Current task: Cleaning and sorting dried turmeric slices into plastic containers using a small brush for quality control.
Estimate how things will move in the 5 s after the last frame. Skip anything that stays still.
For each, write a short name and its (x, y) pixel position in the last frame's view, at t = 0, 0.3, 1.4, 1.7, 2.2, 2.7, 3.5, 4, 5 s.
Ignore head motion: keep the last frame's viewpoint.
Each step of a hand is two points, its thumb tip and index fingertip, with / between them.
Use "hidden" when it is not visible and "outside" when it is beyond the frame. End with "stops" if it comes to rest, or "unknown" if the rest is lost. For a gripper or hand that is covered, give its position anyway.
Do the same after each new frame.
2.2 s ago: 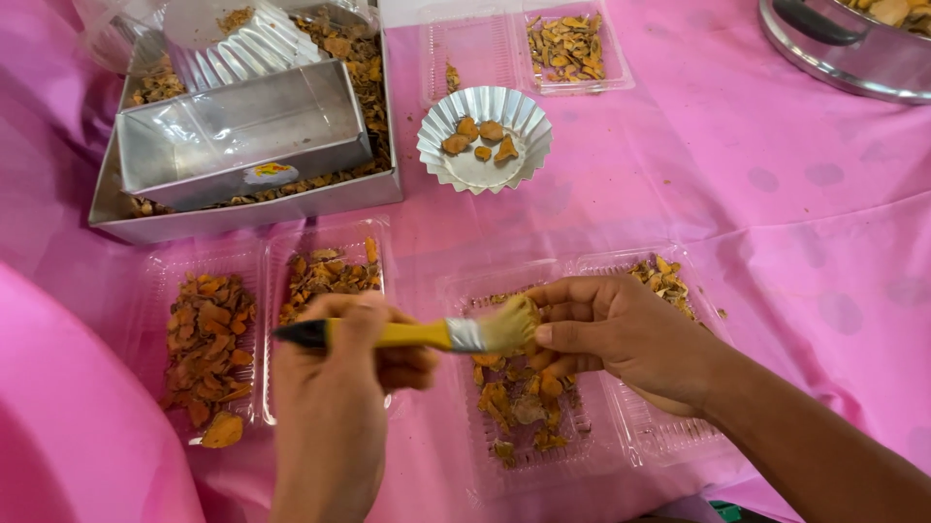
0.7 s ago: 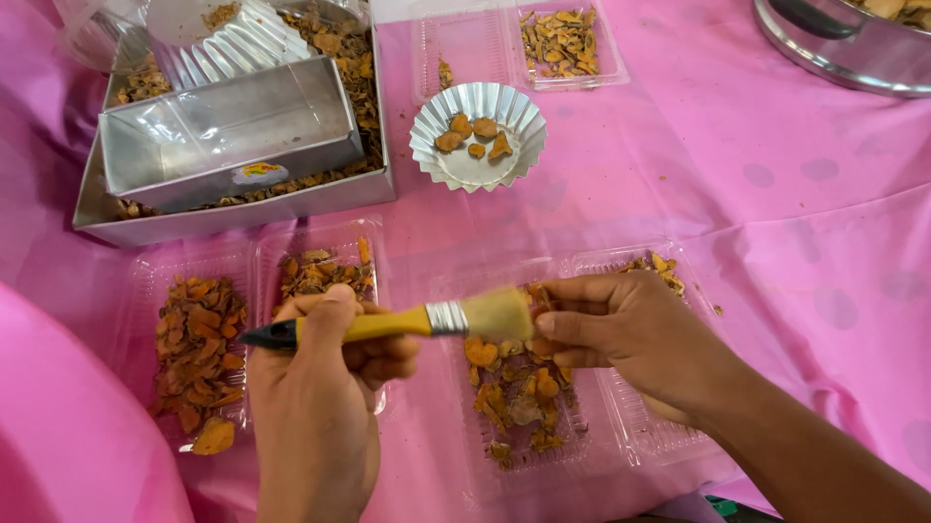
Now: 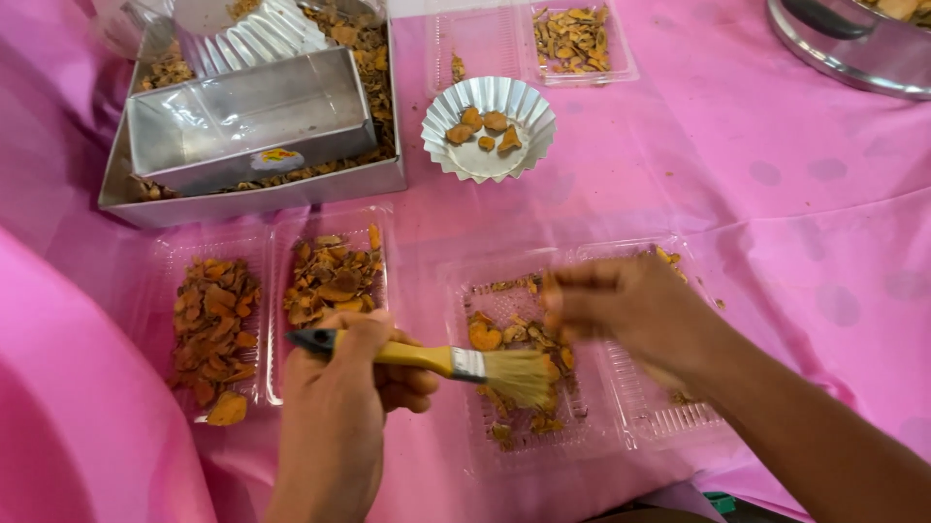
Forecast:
yellow-handled paintbrush: (425, 359) (439, 362) (338, 329) (350, 338) (347, 342) (366, 348) (393, 353) (394, 326) (406, 351)
dried turmeric slice: (551, 295) (503, 142) (457, 157) stops
dried turmeric slice: hidden hidden hidden hidden hidden hidden (540, 339) (541, 315) (539, 350)
left hand: (386, 320)/(400, 342) (351, 327)/(373, 347) (286, 303)/(301, 323) (304, 306)/(322, 326) (306, 309)/(332, 326) (328, 313)/(350, 336) (361, 320)/(384, 342) (366, 286)/(396, 318) (370, 299)/(398, 331)
right hand: (545, 298)/(537, 282) (520, 231)/(523, 205) (496, 366)/(509, 356) (500, 350)/(513, 353) (498, 366)/(510, 382) (517, 362)/(513, 354) (527, 349)/(523, 340) (542, 314)/(531, 308) (545, 345)/(537, 343)

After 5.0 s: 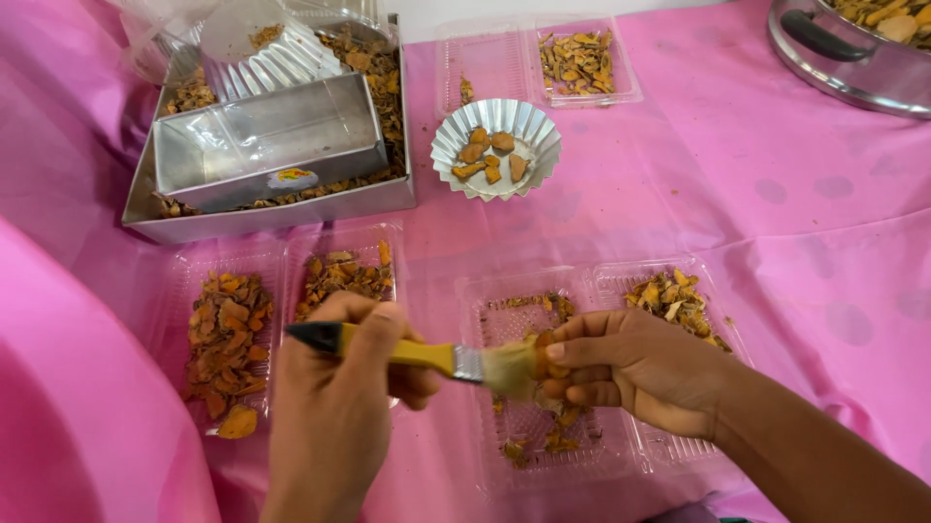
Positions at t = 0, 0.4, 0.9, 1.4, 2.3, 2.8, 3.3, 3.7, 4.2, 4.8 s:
yellow-handled paintbrush: (415, 354) (415, 337) (393, 344) (414, 365) (371, 372) (416, 340) (402, 346) (376, 328) (409, 362) (445, 393)
dried turmeric slice: (544, 353) (547, 330) (543, 343) (493, 167) (488, 177) stops
dried turmeric slice: hidden hidden hidden hidden hidden (558, 364) (543, 349) (541, 341) (539, 332) (526, 150)
left hand: (380, 304)/(407, 335) (398, 303)/(423, 334) (365, 305)/(381, 329) (374, 331)/(396, 359) (332, 338)/(353, 360) (375, 309)/(402, 334) (382, 306)/(406, 337) (342, 305)/(370, 329) (372, 320)/(395, 348) (388, 346)/(409, 374)
right hand: (551, 351)/(543, 349) (558, 329)/(552, 328) (561, 343)/(549, 340) (515, 162)/(517, 157) (575, 376)/(584, 383) (549, 347)/(539, 352) (545, 354)/(536, 363) (552, 340)/(541, 350) (560, 339)/(538, 345) (550, 228)/(546, 247)

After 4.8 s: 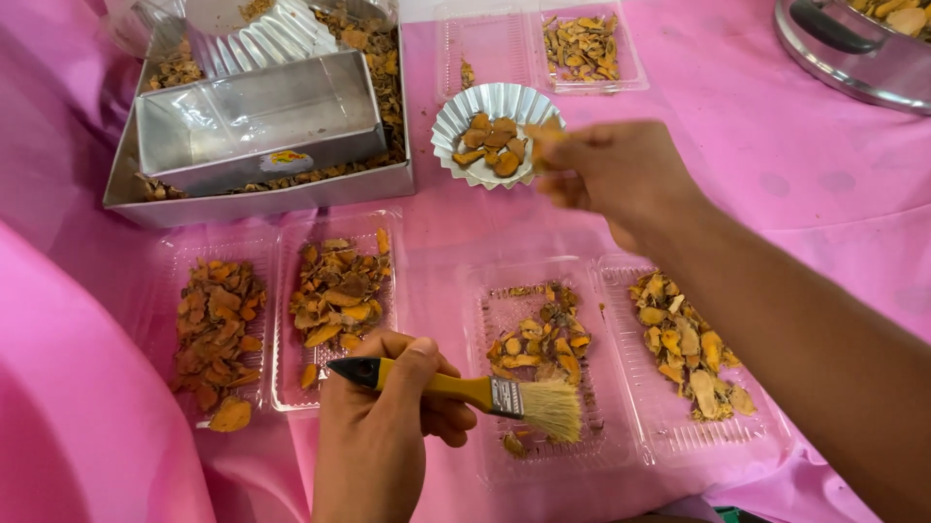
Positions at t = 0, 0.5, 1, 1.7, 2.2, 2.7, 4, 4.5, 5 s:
yellow-handled paintbrush: (455, 389) (398, 365) (404, 371) (418, 370) (418, 355) (441, 346) (444, 379) (416, 378) (389, 371)
dried turmeric slice: (544, 138) (525, 136) (525, 136) (525, 136) (525, 136) (525, 136) hidden hidden hidden
dried turmeric slice: hidden hidden hidden hidden (566, 381) (564, 370) (520, 141) stops
left hand: (396, 341)/(419, 369) (369, 323)/(396, 355) (367, 329)/(382, 358) (384, 326)/(402, 360) (384, 314)/(407, 347) (400, 305)/(426, 335) (399, 345)/(414, 370) (380, 335)/(393, 363) (350, 336)/(370, 357)
right hand: (562, 220)/(557, 240) (559, 314)/(561, 319) (564, 383)/(548, 357) (589, 390)/(562, 387) (551, 371)/(547, 360) (562, 348)/(567, 328) (576, 200)/(574, 198) (544, 429)/(512, 329) (546, 406)/(517, 359)

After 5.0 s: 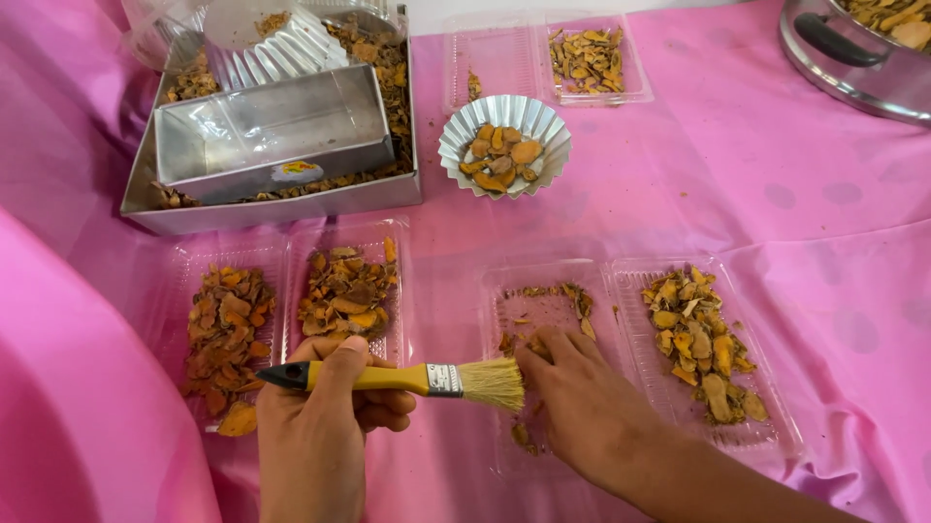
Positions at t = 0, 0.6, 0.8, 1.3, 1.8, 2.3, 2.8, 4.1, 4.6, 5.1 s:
yellow-handled paintbrush: (393, 378) (424, 364) (447, 355) (456, 369) (422, 430) (469, 458) (467, 458) (467, 442) (429, 437) (398, 454)
clear plastic clamshell container with turmeric slices: (627, 363) (627, 363) (627, 363) (627, 363) (627, 363) (625, 355) (628, 357) (609, 315) stops
dried turmeric slice: hidden (549, 334) (549, 338) (535, 142) (526, 145) hidden hidden hidden hidden hidden
pinch of small turmeric pieces: hidden hidden hidden hidden hidden hidden hidden hidden (538, 383) (523, 161)
left hand: (356, 342)/(375, 363) (397, 328)/(417, 352) (409, 310)/(428, 334) (423, 328)/(443, 357) (440, 342)/(437, 387) (489, 391)/(489, 437) (486, 397)/(481, 438) (491, 373)/(492, 410) (468, 358)/(454, 405) (435, 371)/(410, 417)
right hand: (548, 414)/(520, 367) (551, 350)/(530, 345) (550, 351)/(537, 334) (538, 177)/(546, 146) (559, 327)/(544, 283) (532, 381)/(525, 374) (526, 356)/(546, 333) (548, 399)/(517, 390) (544, 385)/(531, 382) (520, 171)/(527, 186)

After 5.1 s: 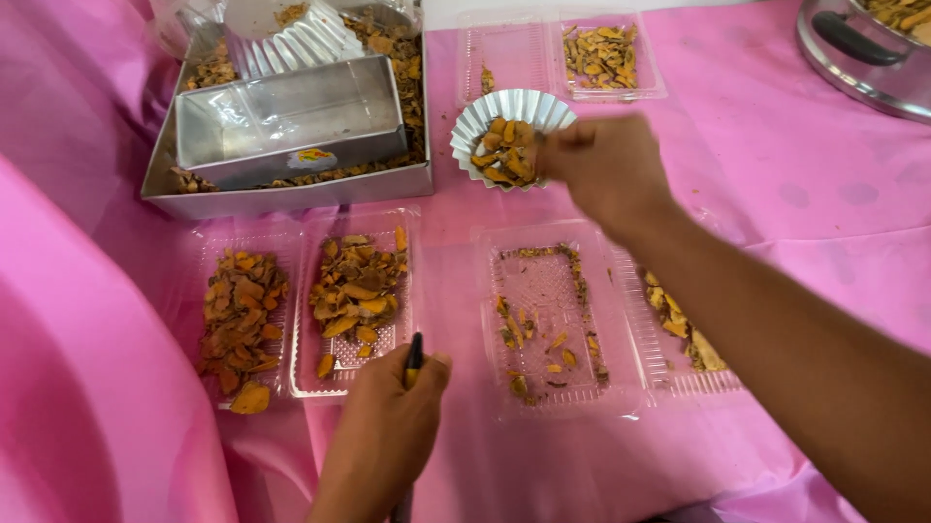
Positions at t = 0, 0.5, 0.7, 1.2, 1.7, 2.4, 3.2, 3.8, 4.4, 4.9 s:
yellow-handled paintbrush: (406, 436) (431, 423) (464, 422) (485, 426) (489, 428) (480, 439) (475, 436) (475, 434) (487, 429) (486, 431)
left hand: (444, 357)/(419, 399) (464, 349)/(452, 389) (501, 342)/(488, 374) (508, 351)/(501, 379) (512, 351)/(509, 377) (515, 374)/(517, 385) (506, 376)/(507, 385) (509, 367)/(508, 380) (504, 358)/(500, 372) (504, 360)/(499, 371)
right hand: (532, 162)/(539, 177) (584, 179)/(575, 192) (552, 268)/(531, 247) (525, 341)/(518, 346) (539, 388)/(506, 337) (572, 404)/(546, 416) (533, 332)/(522, 330) (546, 239)/(535, 215) (578, 392)/(570, 383) (555, 395)/(548, 394)

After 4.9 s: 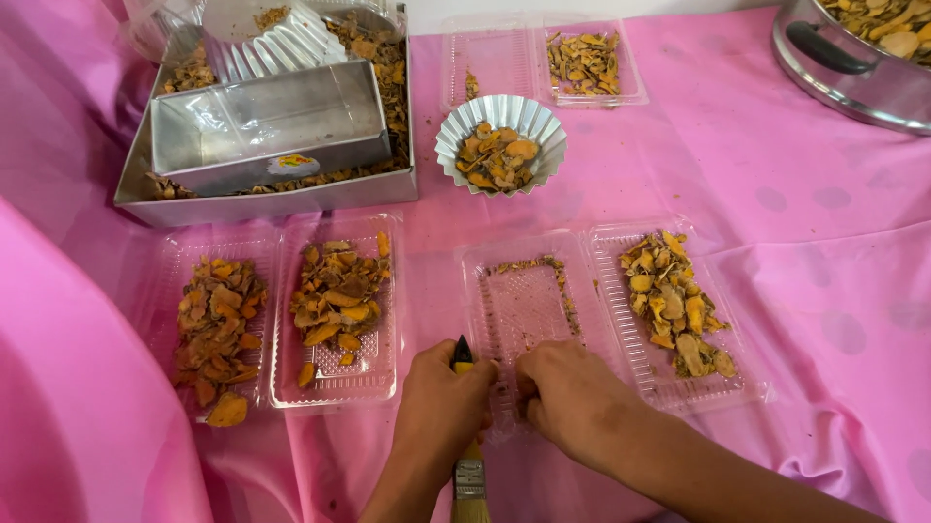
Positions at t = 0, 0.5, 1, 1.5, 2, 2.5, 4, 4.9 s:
yellow-handled paintbrush: (467, 442) (462, 443) (463, 445) (470, 436) (466, 438) (467, 431) (449, 432) (441, 399)
clear plastic clamshell container with turmeric slices: (605, 323) (602, 320) (610, 322) (598, 309) (593, 306) (609, 295) (600, 308) (605, 307)
left hand: (486, 369)/(481, 380) (483, 374)/(475, 384) (486, 377)/(482, 387) (487, 369)/(479, 381) (481, 370)/(475, 379) (483, 356)/(475, 375) (480, 341)/(472, 363) (482, 318)/(475, 324)
right hand: (538, 403)/(531, 402) (531, 382)/(529, 388) (528, 222)/(529, 222) (533, 395)/(522, 386) (523, 312)/(513, 287) (540, 267)/(532, 246) (616, 282)/(618, 247) (657, 242)/(695, 227)

